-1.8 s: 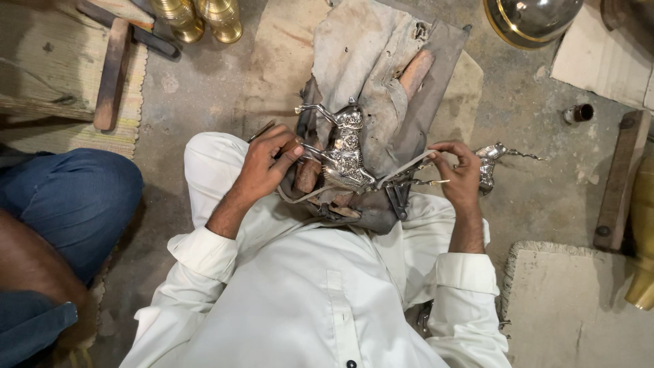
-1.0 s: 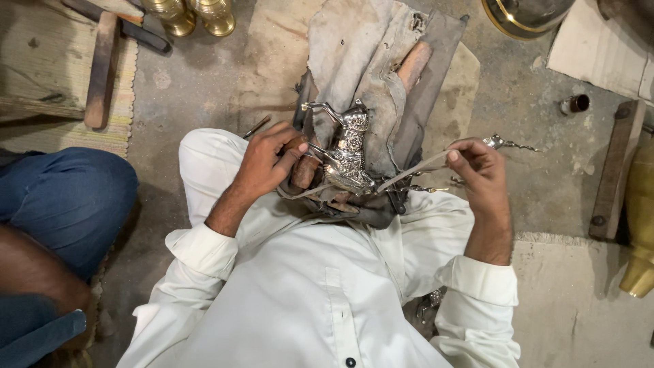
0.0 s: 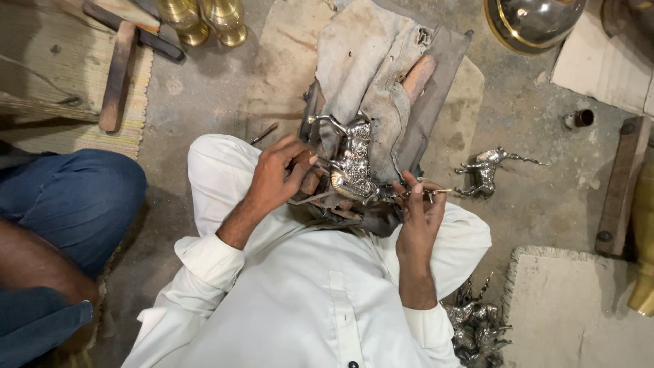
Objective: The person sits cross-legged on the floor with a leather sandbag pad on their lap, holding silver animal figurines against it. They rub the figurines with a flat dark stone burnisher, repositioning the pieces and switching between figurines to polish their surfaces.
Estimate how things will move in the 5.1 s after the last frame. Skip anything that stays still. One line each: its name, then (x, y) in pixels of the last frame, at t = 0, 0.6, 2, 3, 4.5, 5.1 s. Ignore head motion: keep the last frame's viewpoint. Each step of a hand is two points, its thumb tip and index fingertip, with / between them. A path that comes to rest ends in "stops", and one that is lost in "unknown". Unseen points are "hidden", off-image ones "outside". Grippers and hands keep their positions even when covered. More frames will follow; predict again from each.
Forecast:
large silver antelope figurine: (354, 166) (374, 150) (372, 133) stops
grey tie strap: (315, 196) (315, 196) (351, 186) (340, 185) (347, 177) (310, 149)
small rusty chisel: hidden hidden hidden hidden (302, 165) (288, 112)
left hand: (310, 159)/(308, 154) (348, 206)/(346, 188) (320, 195)/(329, 171) (309, 183)/(305, 175) (319, 173)/(312, 171) (258, 111)/(261, 95)
right hand: (420, 187)/(422, 185) (440, 69)/(428, 60) (371, 180)/(369, 173) (358, 192)/(367, 176) (364, 191)/(374, 191) (363, 181)/(391, 156)

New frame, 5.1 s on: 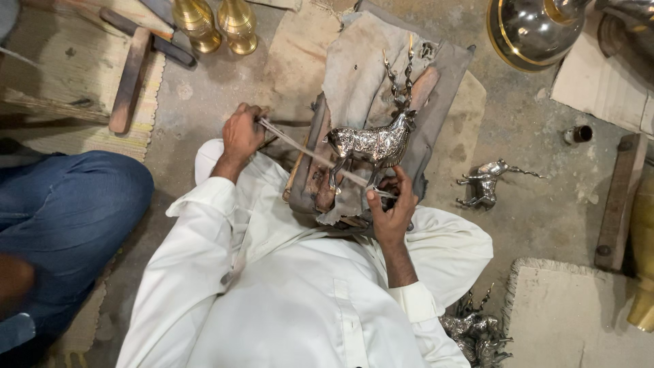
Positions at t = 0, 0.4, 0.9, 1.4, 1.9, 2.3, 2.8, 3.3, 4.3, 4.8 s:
grey tie strap: (315, 156) (316, 145) (318, 119) (319, 117) (326, 133) (314, 155) (335, 160) (344, 165) (352, 170) (352, 170)
small rusty chisel: (295, 119) (287, 83) (276, 36) (275, 38) (259, 89) (247, 125) hidden hidden (271, 113) (298, 97)
left hand: (265, 117)/(268, 102) (272, 84)/(260, 87) (298, 15)/(296, 30) (297, 18)/(294, 38) (327, 54)/(331, 59) (258, 136)/(262, 133) (345, 126)/(345, 112) (324, 120)/(328, 111) (288, 109)/(286, 108) (312, 121)/(311, 102)
right hand: (367, 189)/(394, 165) (366, 186)/(394, 162) (365, 185)/(393, 162) (365, 186)/(393, 163) (365, 186)/(394, 163) (368, 187)/(394, 166) (368, 181)/(394, 160) (364, 182)/(392, 160) (409, 181)/(413, 166) (392, 179)/(402, 179)

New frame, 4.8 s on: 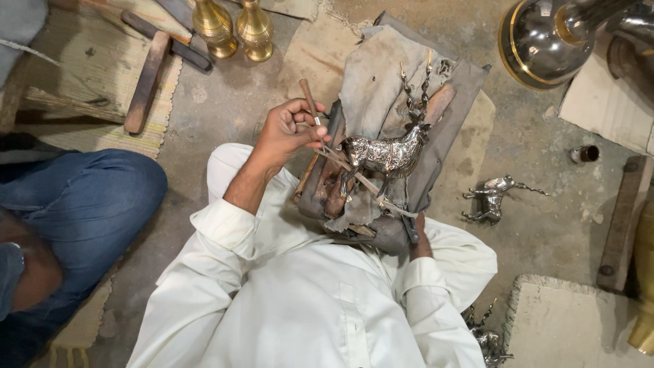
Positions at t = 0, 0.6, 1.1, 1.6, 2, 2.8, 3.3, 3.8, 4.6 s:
small rusty chisel: (311, 105) (357, 102) (361, 109) (357, 112) (357, 114) (349, 124) (345, 126) (341, 122) (344, 138)
dark wooden striking bar: hidden (490, 174) (458, 96) (485, 93) (480, 85) (486, 99) (485, 103) (484, 101) (486, 115)
left hand: (323, 130)/(323, 110) (358, 130)/(364, 109) (354, 129)/(364, 115) (352, 132)/(361, 118) (352, 135)/(358, 119) (350, 141)/(352, 128) (338, 141)/(348, 126) (344, 144)/(346, 127) (336, 151)/(347, 136)
right hand: (398, 189)/(407, 189) (485, 178)/(472, 165) (465, 116)/(479, 96) (475, 100)/(474, 79) (473, 97)/(472, 74) (477, 100)/(472, 81) (475, 103)/(473, 90) (472, 103)/(473, 93) (471, 106)/(466, 102)

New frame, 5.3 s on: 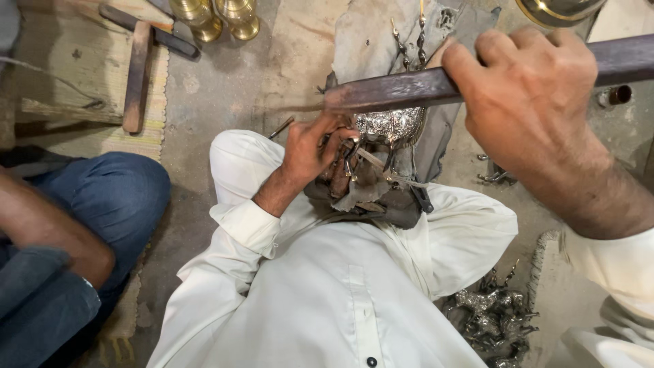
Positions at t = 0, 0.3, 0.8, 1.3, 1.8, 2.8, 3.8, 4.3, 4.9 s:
small rusty chisel: (343, 121) (342, 119) (346, 117) (355, 121) (366, 118) (331, 86) (355, 78) (349, 86) (346, 94)
dark wooden striking bar: (493, 78) (488, 77) (490, 73) (497, 84) (506, 90) (481, 102) (484, 40) (464, 41) (494, 59)
left hand: (343, 129)/(345, 110) (341, 128)/(344, 117) (353, 130)/(350, 118) (352, 135)/(352, 118) (360, 136)/(366, 117) (346, 109)/(339, 93) (354, 103)/(355, 82) (349, 109)/(347, 85) (349, 114)/(344, 90)
right hand: (478, 73)/(472, 66) (477, 73)/(474, 66) (486, 71)/(481, 56) (493, 92)/(484, 68) (503, 93)/(505, 76) (486, 124)/(496, 101) (464, 46)/(469, 5) (471, 54)/(477, 27) (476, 64)/(470, 44)

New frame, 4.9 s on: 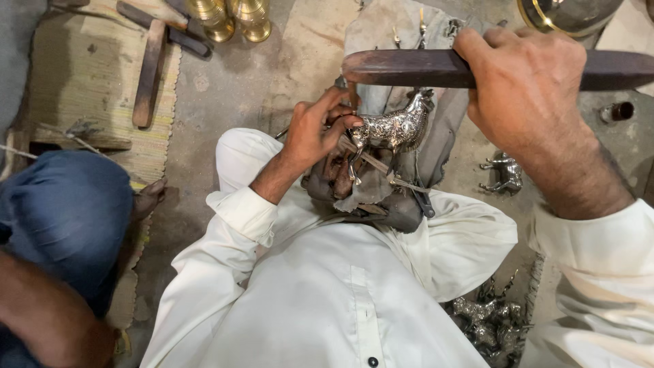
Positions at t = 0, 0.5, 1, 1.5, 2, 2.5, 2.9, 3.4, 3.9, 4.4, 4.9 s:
small rusty chisel: (353, 98) (353, 106) (356, 113) (359, 120) (347, 115) (361, 126) (358, 118) (354, 116) (352, 111) (347, 110) (346, 117)
dark wooden striking bar: (499, 70) (471, 55) (497, 80) (497, 85) (466, 96) (497, 85) (503, 86) (498, 72) (491, 56) (488, 51) (484, 58)
left hand: (354, 118)/(350, 94) (354, 123)/(350, 101) (361, 129)/(350, 114) (360, 136)/(352, 121) (362, 131)/(352, 118) (367, 136)/(362, 123) (363, 134)/(355, 112) (356, 132)/(353, 109) (359, 133)/(356, 115) (360, 134)/(353, 116) (357, 137)/(351, 122)
right hand: (481, 74)/(476, 55) (482, 70)/(481, 54) (480, 79)/(483, 64) (482, 85)/(483, 67) (470, 117)/(473, 91) (481, 88)/(471, 68) (492, 84)/(481, 71) (486, 80)/(469, 57) (470, 64)/(461, 44) (467, 59)/(453, 36) (461, 62)/(453, 47)

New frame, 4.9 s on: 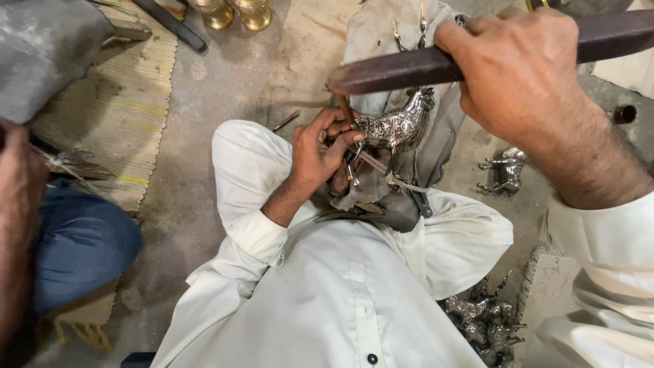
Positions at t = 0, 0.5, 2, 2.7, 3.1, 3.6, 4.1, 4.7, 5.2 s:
small rusty chisel: (346, 111) (345, 110) (358, 122) (341, 93) (417, 104) (421, 116) (424, 113) (429, 125) (431, 130)
dark wooden striking bar: (490, 56) (494, 52) (500, 80) (492, 98) (495, 110) (531, 122) (535, 124) (551, 116) (540, 148)
left hand: (357, 132)/(351, 117) (358, 134)/(351, 118) (360, 136)/(353, 122) (363, 120)/(355, 97) (418, 129)/(410, 104) (418, 132)/(414, 115) (413, 131)/(415, 112) (408, 140)/(416, 120) (407, 141)/(416, 126)
right hand: (466, 59)/(458, 44) (466, 56)/(455, 32) (484, 83)/(472, 56) (496, 120)/(500, 94) (484, 143)/(507, 124) (535, 128)/(540, 109) (543, 131)/(554, 116) (551, 140)/(552, 129) (546, 153)/(552, 138)

